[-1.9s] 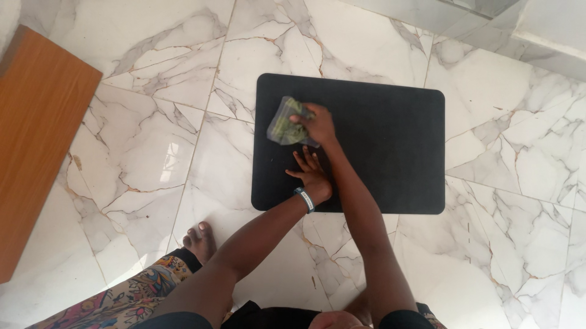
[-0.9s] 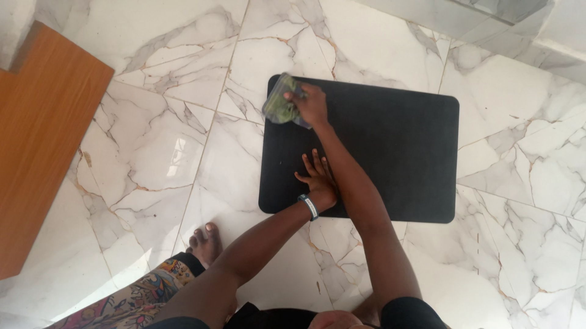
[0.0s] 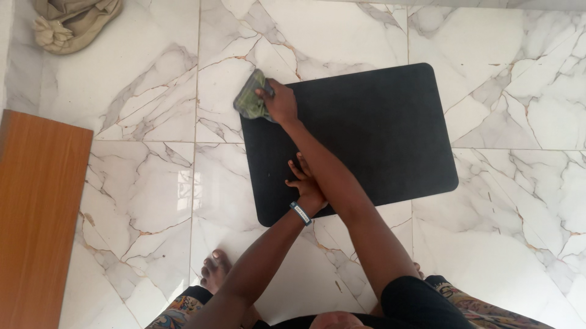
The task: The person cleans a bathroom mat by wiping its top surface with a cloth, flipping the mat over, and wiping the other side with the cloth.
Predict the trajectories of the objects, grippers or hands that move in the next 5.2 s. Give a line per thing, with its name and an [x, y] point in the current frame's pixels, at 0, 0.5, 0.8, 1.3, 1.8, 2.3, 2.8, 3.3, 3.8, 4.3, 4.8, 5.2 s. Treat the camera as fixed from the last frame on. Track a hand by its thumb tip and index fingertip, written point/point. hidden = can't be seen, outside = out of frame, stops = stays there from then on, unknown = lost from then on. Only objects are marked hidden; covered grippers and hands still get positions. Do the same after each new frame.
green and grey checked cloth: [255, 97] [296, 110] [304, 121] [318, 100] [306, 92] [305, 90] [316, 122] [327, 124] [335, 126] [318, 148] [329, 129] [332, 120]
left hand: [335, 193]/[316, 157] [318, 180]/[312, 159] [297, 146]/[295, 147] [285, 122]/[263, 106] [286, 124]/[266, 108] [281, 123]/[265, 108] stops
right hand: [257, 87]/[267, 82] [296, 101]/[306, 90] [308, 113]/[317, 101] [319, 94]/[334, 82] [311, 81]/[326, 73] [306, 79]/[323, 69] [319, 112]/[329, 100] [333, 117]/[341, 109] [341, 120]/[350, 111] [321, 140]/[325, 129] [336, 121]/[347, 115] [338, 111]/[348, 107]

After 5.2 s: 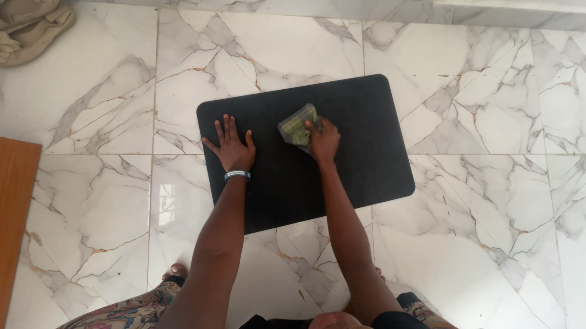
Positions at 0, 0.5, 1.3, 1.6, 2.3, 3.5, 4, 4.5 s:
green and grey checked cloth: [299, 128] [281, 124] [280, 128] [285, 134] [288, 96] [299, 137] [284, 130] [298, 126]
right hand: [305, 120]/[314, 116] [285, 117]/[298, 110] [285, 121]/[297, 113] [288, 128]/[303, 122] [290, 88]/[304, 86] [301, 148]/[305, 129] [280, 145]/[281, 128] [292, 134]/[293, 111]

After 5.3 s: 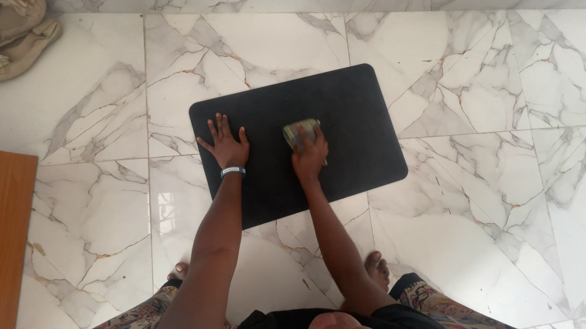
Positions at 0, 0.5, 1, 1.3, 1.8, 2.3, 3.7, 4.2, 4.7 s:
green and grey checked cloth: [302, 135] [304, 109] [324, 107] [329, 137] [338, 120] [348, 104] [302, 117] [295, 96] [298, 91]
left hand: [241, 129]/[223, 116] [239, 130]/[220, 117] [298, 134]/[286, 116] [298, 135]/[286, 118] [298, 134]/[286, 118] [299, 135]/[286, 119] [309, 144]/[290, 119] [305, 140]/[286, 120] [309, 148]/[291, 123]
right hand: [297, 146]/[298, 126] [298, 115]/[301, 94] [315, 110]/[323, 90] [321, 143]/[327, 124] [328, 124]/[337, 105] [338, 105]/[350, 86] [295, 125]/[296, 107] [288, 100]/[291, 79] [288, 94]/[296, 74]

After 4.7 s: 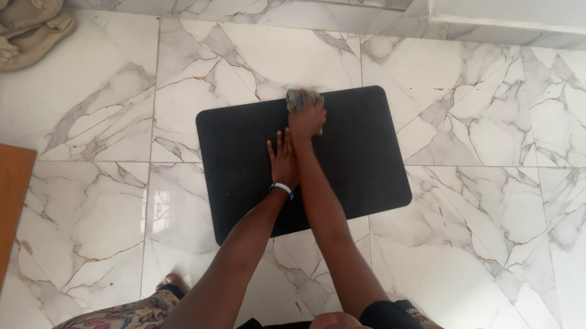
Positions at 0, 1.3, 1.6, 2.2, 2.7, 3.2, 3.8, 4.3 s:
green and grey checked cloth: [304, 103] [300, 121] [296, 110] [285, 103] [285, 122] [283, 133] [268, 117] [260, 117]
left hand: [309, 160]/[294, 135] [296, 150]/[283, 131] [294, 156]/[268, 133] [288, 168]/[268, 131] [286, 160]/[267, 129] [282, 161]/[260, 130] [262, 154]/[248, 130] [252, 151]/[246, 137]
right hand: [294, 106]/[304, 87] [293, 127]/[297, 107] [288, 114]/[293, 93] [278, 107]/[281, 87] [276, 128]/[281, 110] [278, 144]/[280, 124] [262, 123]/[263, 101] [255, 122]/[256, 102]

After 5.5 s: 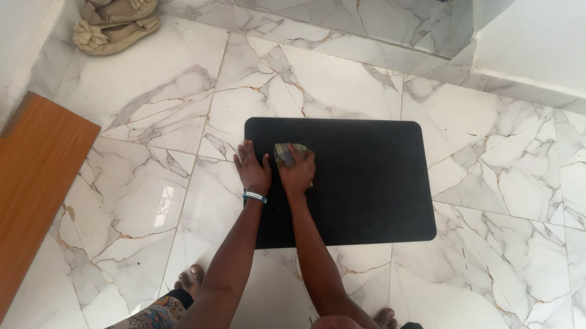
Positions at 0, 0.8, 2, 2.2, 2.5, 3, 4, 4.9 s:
green and grey checked cloth: [290, 155] [279, 143] [265, 141] [265, 150] [266, 115] [269, 166] [316, 142] [281, 162]
left hand: [265, 154]/[249, 141] [264, 153]/[234, 138] [247, 149]/[249, 143] [247, 150]/[249, 142] [249, 147]/[248, 142] [248, 148]/[248, 141] [272, 156]/[254, 144] [260, 161]/[256, 146]
right hand: [283, 161]/[290, 144] [272, 147]/[277, 130] [259, 150]/[262, 131] [262, 156]/[264, 137] [260, 121]/[264, 101] [271, 174]/[260, 158] [317, 155]/[320, 132] [280, 161]/[283, 147]

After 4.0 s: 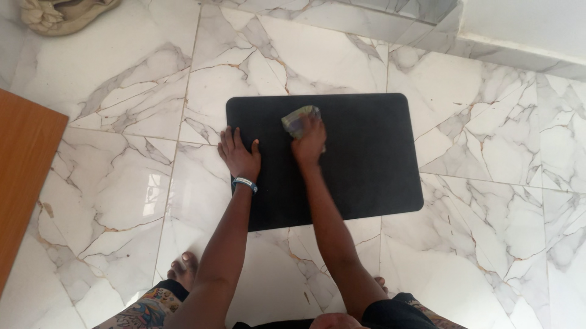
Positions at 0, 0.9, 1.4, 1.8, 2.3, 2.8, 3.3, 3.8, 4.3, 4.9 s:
green and grey checked cloth: [300, 122] [265, 145] [266, 159] [260, 118] [248, 142] [256, 161] [261, 158] [245, 158] [251, 185] [255, 191]
left hand: [256, 140]/[236, 128] [244, 146]/[239, 130] [238, 147]/[232, 131] [221, 132]/[222, 123] [235, 129]/[225, 124] stops
right hand: [302, 136]/[304, 112] [264, 144]/[267, 129] [265, 156]/[255, 142] [264, 133]/[255, 111] [255, 156]/[239, 136] [261, 180]/[249, 156] [266, 173]/[258, 150] [253, 177]/[238, 156] [265, 198]/[244, 183] [260, 211]/[246, 185]

